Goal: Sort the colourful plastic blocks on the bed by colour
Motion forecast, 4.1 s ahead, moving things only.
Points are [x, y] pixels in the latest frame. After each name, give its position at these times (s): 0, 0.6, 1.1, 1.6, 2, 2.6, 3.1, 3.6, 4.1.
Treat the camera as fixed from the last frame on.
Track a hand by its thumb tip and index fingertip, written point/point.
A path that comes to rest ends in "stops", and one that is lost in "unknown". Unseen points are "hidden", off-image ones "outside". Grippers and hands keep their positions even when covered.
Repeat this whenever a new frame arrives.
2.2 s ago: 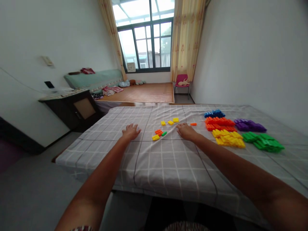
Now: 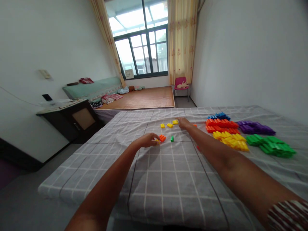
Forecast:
yellow plastic block: [157, 141] [159, 136] [213, 135] [217, 138] [219, 138] [222, 138] [214, 140] [211, 137] [210, 140]
yellow plastic block: [175, 122] [194, 121] [243, 129] [241, 136] hidden hidden hidden hidden hidden
left hand: [157, 143]/[161, 140] [163, 140]/[163, 135] [215, 141]/[215, 133] [218, 144]/[218, 137] [227, 144]/[232, 139] [225, 141]/[226, 138] [212, 143]/[212, 137] [213, 141]/[213, 135] [206, 135]/[205, 136]
right hand: [179, 124]/[175, 119] [193, 123]/[193, 123] [247, 134]/[244, 124] [246, 141]/[244, 133] [245, 142]/[243, 135] [245, 145]/[239, 136] [251, 134]/[246, 130] [255, 133]/[248, 130] [253, 134]/[246, 131]

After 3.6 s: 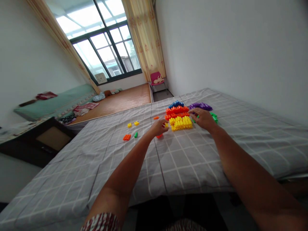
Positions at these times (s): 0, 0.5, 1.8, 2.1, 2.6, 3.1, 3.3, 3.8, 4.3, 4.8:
yellow plastic block: [129, 125] [129, 125] [129, 125] [129, 129] [125, 126] [168, 121] [172, 124] hidden hidden hidden
yellow plastic block: [136, 123] [136, 123] [136, 123] [136, 125] [146, 120] [184, 114] [184, 117] hidden hidden hidden
orange plastic block: [127, 137] [127, 137] [127, 137] [127, 137] [127, 137] [127, 137] [127, 137] [128, 137] [129, 137] [168, 119]
left hand: [168, 129]/[168, 124] [163, 125]/[164, 127] [128, 130]/[130, 125] [130, 130]/[133, 127] [128, 127]/[129, 124] [169, 124]/[170, 119] [175, 127]/[176, 121] [142, 124]/[144, 121] [129, 141]/[131, 136] [168, 123]/[169, 117]
right hand: [192, 115]/[188, 114] [191, 116]/[187, 115] [158, 131]/[155, 130] [137, 126]/[135, 123] [143, 121]/[144, 121] [183, 116]/[181, 111] [183, 120]/[181, 115] [184, 112]/[184, 111] [184, 111]/[182, 110] [188, 107]/[186, 107]

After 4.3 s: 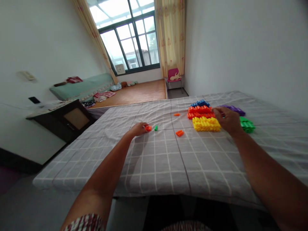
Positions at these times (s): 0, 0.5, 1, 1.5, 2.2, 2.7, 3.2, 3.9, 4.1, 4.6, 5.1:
orange plastic block: [148, 128] [193, 116] hidden hidden hidden hidden hidden hidden hidden hidden hidden
orange plastic block: [180, 133] [180, 133] [180, 133] [180, 133] [181, 135] [213, 111] hidden hidden hidden hidden hidden
green plastic block: [156, 128] [156, 128] [156, 128] [156, 129] [157, 130] [156, 130] [177, 122] [232, 116] hidden hidden hidden
left hand: [148, 131]/[149, 127] [192, 121]/[194, 114] [201, 114]/[201, 110] [190, 108]/[190, 106] [158, 133]/[159, 132] [157, 132]/[159, 131] [176, 126]/[177, 121] [232, 119]/[234, 114] [232, 115]/[231, 112] [220, 103]/[215, 106] [178, 115]/[178, 114]
right hand: [215, 111]/[212, 110] [222, 106]/[218, 106] [234, 101]/[228, 102] [232, 102]/[226, 102] [180, 138]/[179, 135] [213, 114]/[210, 112] [214, 105]/[212, 104] [254, 98]/[248, 98] [254, 97]/[248, 97] [256, 98]/[249, 98] [245, 103]/[241, 103]

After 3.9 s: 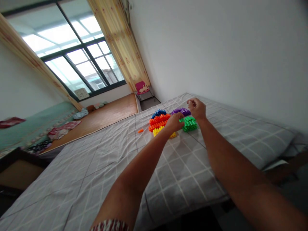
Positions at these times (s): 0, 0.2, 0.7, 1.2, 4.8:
left hand: [183, 123]/[183, 118] [183, 118]/[182, 116] [169, 111]/[168, 114] [143, 131]/[144, 130] [123, 136]/[121, 134]
right hand: [190, 102]/[187, 102] [189, 101]/[187, 102] [191, 102]/[188, 102] [186, 107]/[185, 107] unknown

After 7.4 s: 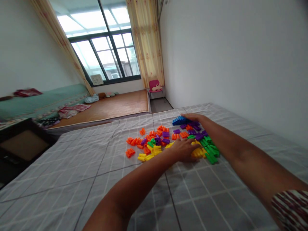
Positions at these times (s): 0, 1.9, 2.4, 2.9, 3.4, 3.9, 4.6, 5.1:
pile of colourful plastic blocks: [171, 140] [143, 149] [127, 151] [114, 158] [105, 160] [105, 160] [95, 163] [82, 173]
left hand: [200, 161]/[201, 147] [219, 162]/[220, 158] [152, 167]/[154, 163] [109, 165]/[112, 161] [167, 168]/[173, 162] [148, 182]/[151, 172] [113, 185]/[118, 176] [64, 183]/[73, 174]

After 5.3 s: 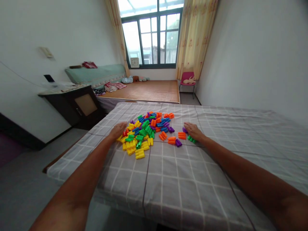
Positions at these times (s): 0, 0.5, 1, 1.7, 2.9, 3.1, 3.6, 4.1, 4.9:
pile of colourful plastic blocks: [146, 131] [159, 133] [158, 135] [141, 129] [170, 127] [172, 129] [179, 134] [183, 138] [184, 138]
left hand: [129, 122]/[129, 124] [158, 120]/[160, 120] [124, 129]/[121, 124] [116, 121]/[115, 117] [122, 124]/[120, 121] [123, 124]/[120, 121] [153, 108]/[154, 111] [186, 125]/[185, 126] [166, 114]/[167, 114]
right hand: [186, 127]/[182, 126] [182, 124]/[177, 124] [184, 125]/[179, 124] [122, 134]/[120, 129] [123, 155]/[121, 149] [151, 145]/[151, 142] [191, 120]/[189, 118] [200, 117]/[197, 119] [200, 117]/[195, 118]

